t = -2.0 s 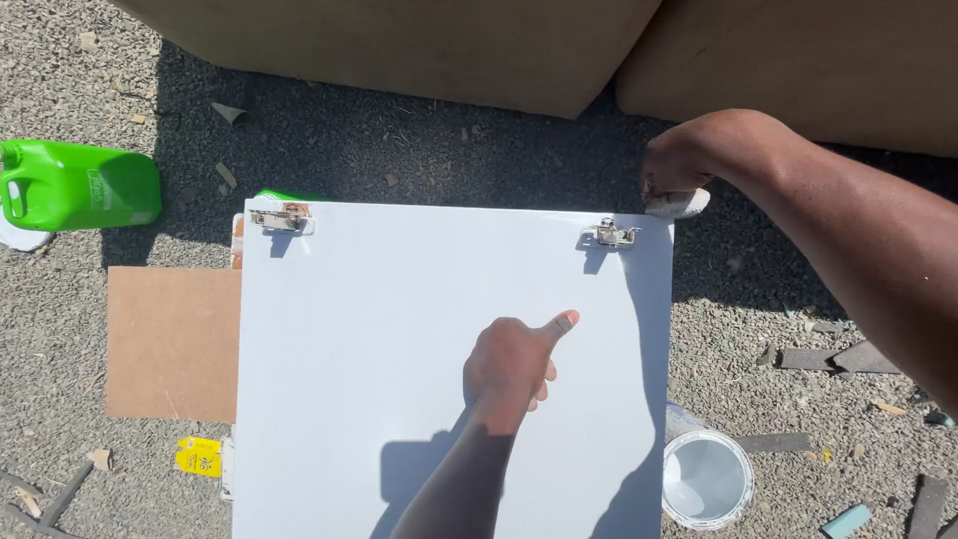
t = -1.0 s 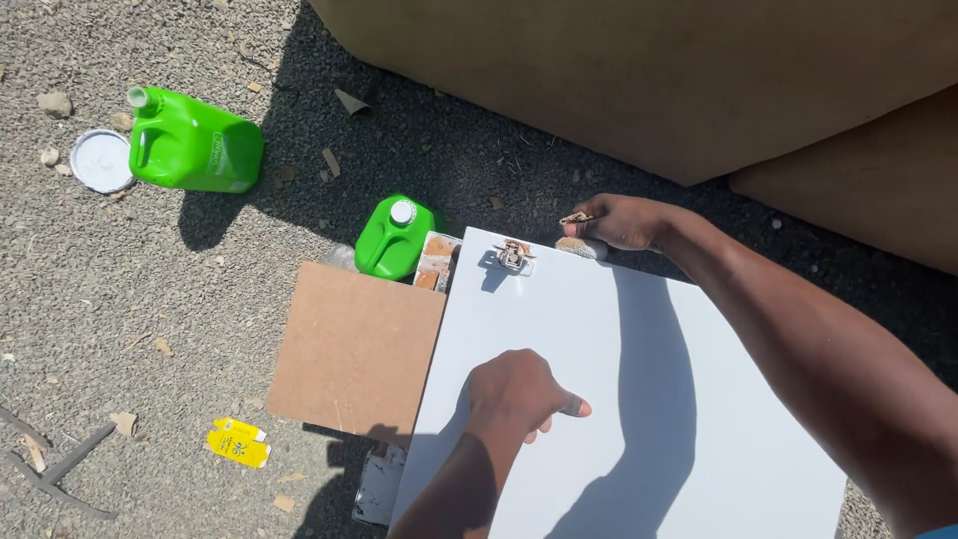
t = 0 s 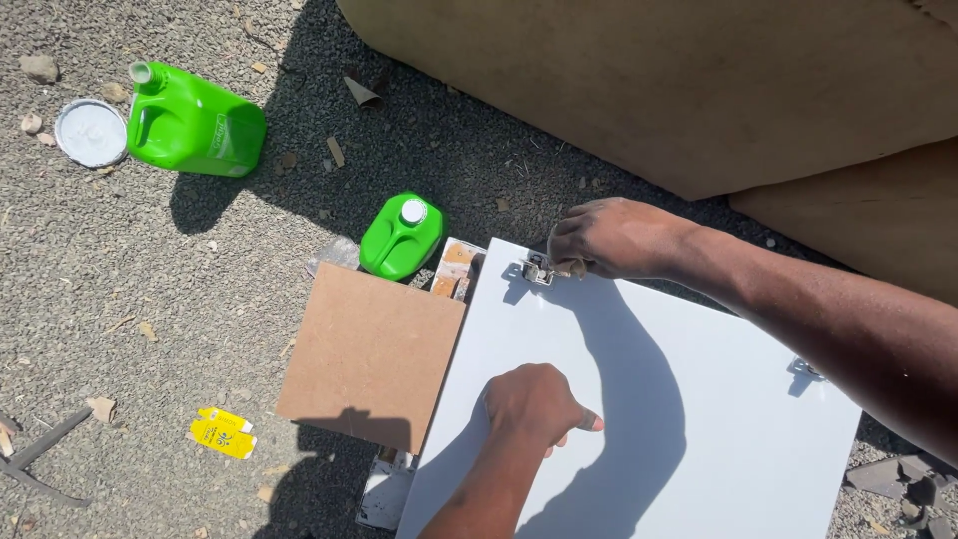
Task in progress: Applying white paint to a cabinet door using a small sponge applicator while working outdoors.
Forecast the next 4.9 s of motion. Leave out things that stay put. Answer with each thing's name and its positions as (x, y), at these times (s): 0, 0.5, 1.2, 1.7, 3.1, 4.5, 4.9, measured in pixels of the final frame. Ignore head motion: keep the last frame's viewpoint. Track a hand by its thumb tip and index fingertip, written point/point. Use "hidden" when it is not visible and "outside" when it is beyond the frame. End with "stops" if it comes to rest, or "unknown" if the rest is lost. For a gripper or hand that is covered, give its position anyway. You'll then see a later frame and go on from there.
white sponge applicator: (569, 266) (476, 206) (652, 275) (490, 213) (715, 307) outside outside
left hand: (603, 422)/(558, 438) (610, 425)/(562, 436) (598, 420)/(555, 436) (606, 422)/(557, 435) (586, 426)/(542, 441) (596, 421)/(557, 455) (529, 280)/(496, 229)
right hand: (582, 262)/(568, 265) (473, 223)/(479, 213) (641, 257)/(655, 274) (488, 198)/(480, 205) (685, 303)/(680, 303) outside outside

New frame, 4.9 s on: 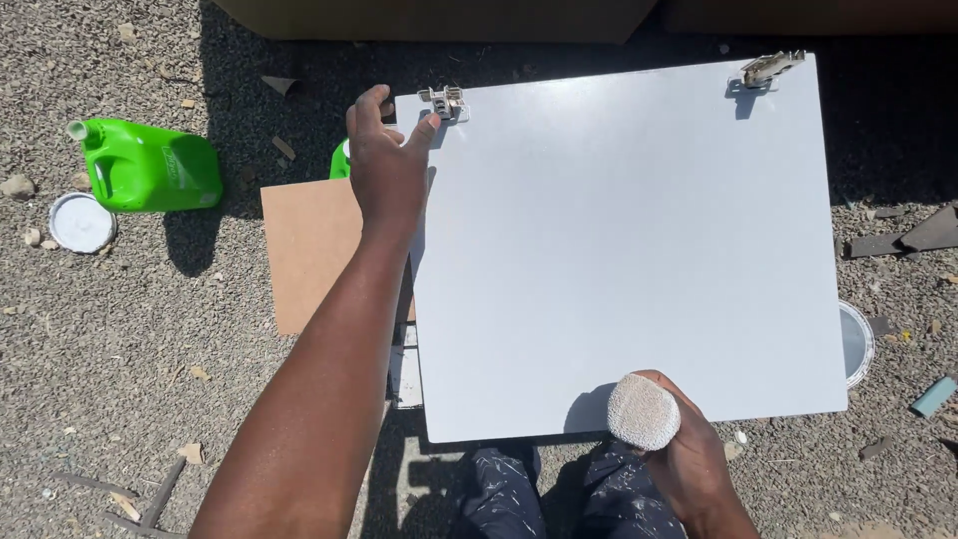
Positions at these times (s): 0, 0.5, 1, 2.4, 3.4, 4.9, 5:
white sponge applicator: (642, 412) (644, 389) (634, 351) (556, 352) (309, 145) (319, 246) (303, 253)
white cabinet door with hinges: (620, 244) (614, 262) (631, 250) (616, 239) (581, 231) (554, 260) (508, 262)
brown fibreboard sheet: (326, 255) (326, 255) (326, 255) (326, 255) (374, 379) (372, 349) (371, 353)
left hand: (431, 122)/(382, 89) (453, 118)/(429, 110) (444, 88)/(433, 107) (326, 331)/(273, 337) (350, 316)/(351, 323) (258, 265)/(288, 269) (274, 266)/(293, 272)
right hand: (656, 387)/(623, 377) (667, 371)/(642, 347) (657, 336)/(638, 325) (586, 336)/(550, 320) (314, 153)/(331, 146) (317, 254)/(324, 218) (281, 259)/(307, 228)

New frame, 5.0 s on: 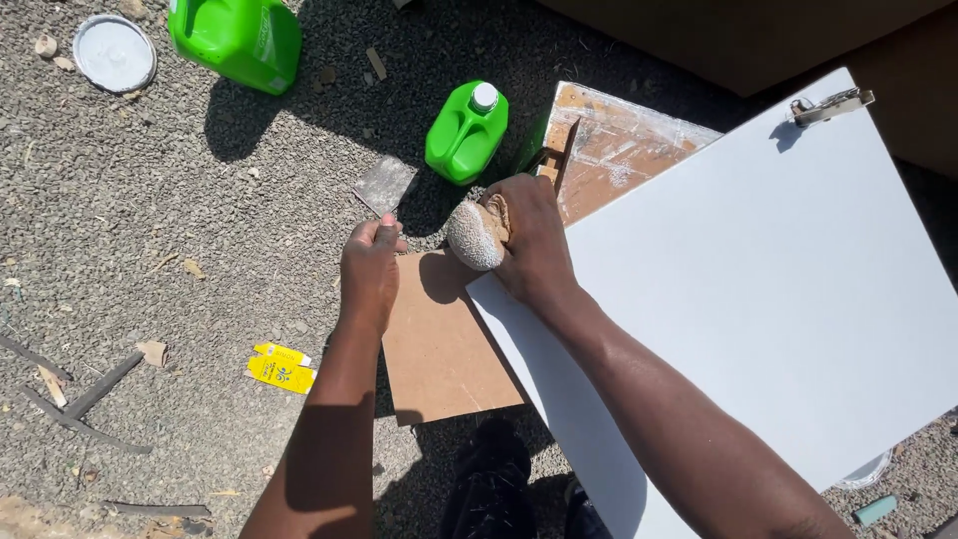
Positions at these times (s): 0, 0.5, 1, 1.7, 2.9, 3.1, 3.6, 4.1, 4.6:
white sponge applicator: (477, 234) (695, 460) outside outside outside outside outside (807, 410) (788, 407)
white cabinet door with hinges: (733, 337) (752, 414) (712, 421) (722, 479) (766, 429) (763, 413) (789, 426) (809, 386) (809, 386)
brown fibreboard sheet: (439, 338) (546, 408) stops
left hand: (384, 218)/(395, 229) (513, 323)/(504, 307) (662, 382)/(665, 362) (810, 263)/(786, 247) (717, 271)/(698, 293) (700, 269)/(679, 276) (662, 326)/(660, 293) (668, 161)/(640, 196) (538, 190)/(546, 190)
right hand: (463, 234)/(483, 205) (670, 427)/(664, 416) outside outside (908, 525)/(882, 527) (926, 498)/(898, 499) outside/(935, 518) (746, 391)/(736, 375) (729, 383)/(727, 372)

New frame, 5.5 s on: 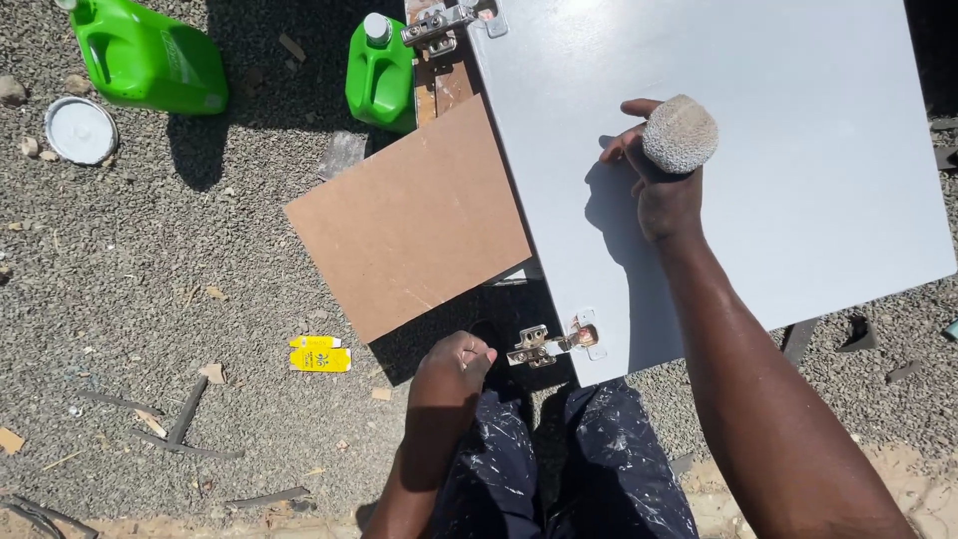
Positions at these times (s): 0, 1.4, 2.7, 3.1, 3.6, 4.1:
white sponge applicator: (680, 135) (626, 378) (701, 202) (623, 95) (603, 99) (592, 93)
left hand: (488, 358)/(483, 360) (536, 367)/(540, 358) (561, 360)/(548, 357) (553, 361)/(541, 360) (541, 357)/(542, 349) (548, 351)/(547, 345)
right hand: (621, 137)/(631, 106) (619, 410)/(633, 355) (662, 212)/(666, 233) (584, 119)/(592, 139) (573, 132)/(583, 133) (567, 113)/(572, 117)

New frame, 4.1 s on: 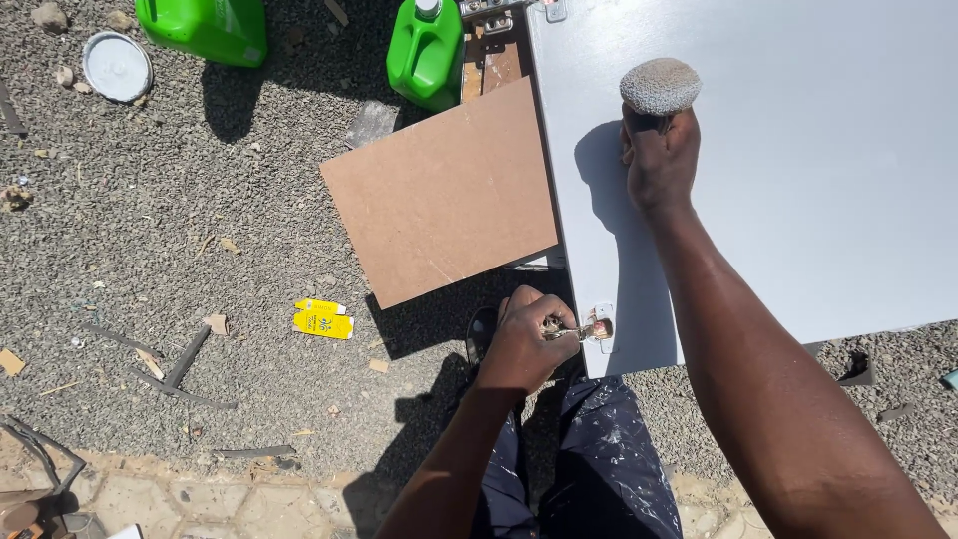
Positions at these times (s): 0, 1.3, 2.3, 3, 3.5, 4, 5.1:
white sponge applicator: (659, 87) (660, 80) (660, 79) (674, 71) (703, 95) (689, 310) (690, 305)
left hand: (567, 343)/(567, 337) (580, 345)/(566, 334) (560, 335)/(565, 337) (580, 326)/(548, 345) (530, 307)/(538, 310) (562, 364)/(569, 333) (566, 329)/(545, 337)
right hand: (630, 103)/(632, 110) (629, 101)/(634, 102) (629, 102)/(634, 103) (641, 91)/(644, 92) (665, 109)/(656, 113) (662, 314)/(679, 302) (660, 310)/(682, 285)

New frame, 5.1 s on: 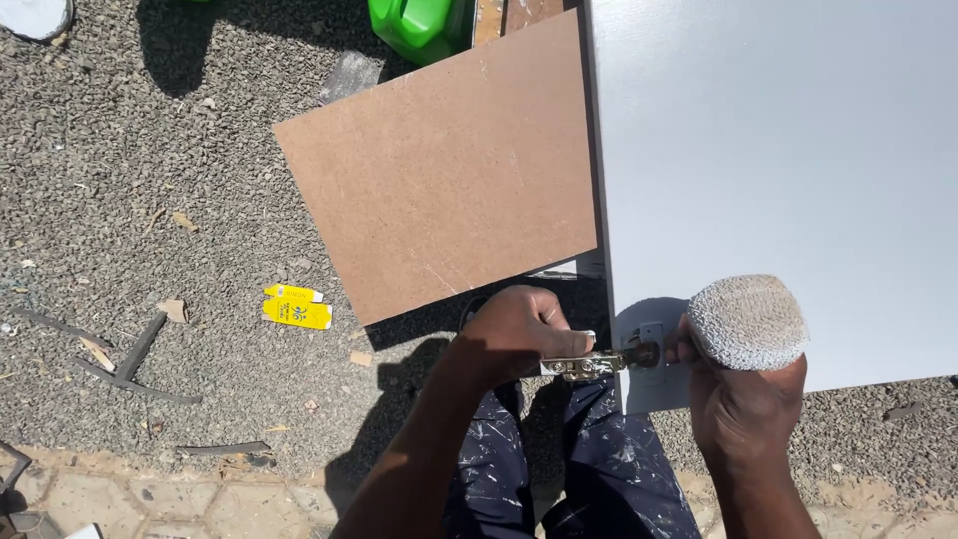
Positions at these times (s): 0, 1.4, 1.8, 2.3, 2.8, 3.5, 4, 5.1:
white sponge applicator: (745, 322) outside outside (915, 374) (812, 294) (731, 110) outside (904, 318)
left hand: (589, 344)/(560, 351) outside/(948, 495) outside (672, 315)/(645, 302) (549, 284)/(542, 345) (549, 257)/(559, 309) (675, 287)/(652, 268) outside
right hand: (707, 327)/(733, 296) outside outside (934, 408)/(902, 334) (806, 327)/(789, 280) (735, 133)/(735, 71) outside (907, 319)/(915, 322)

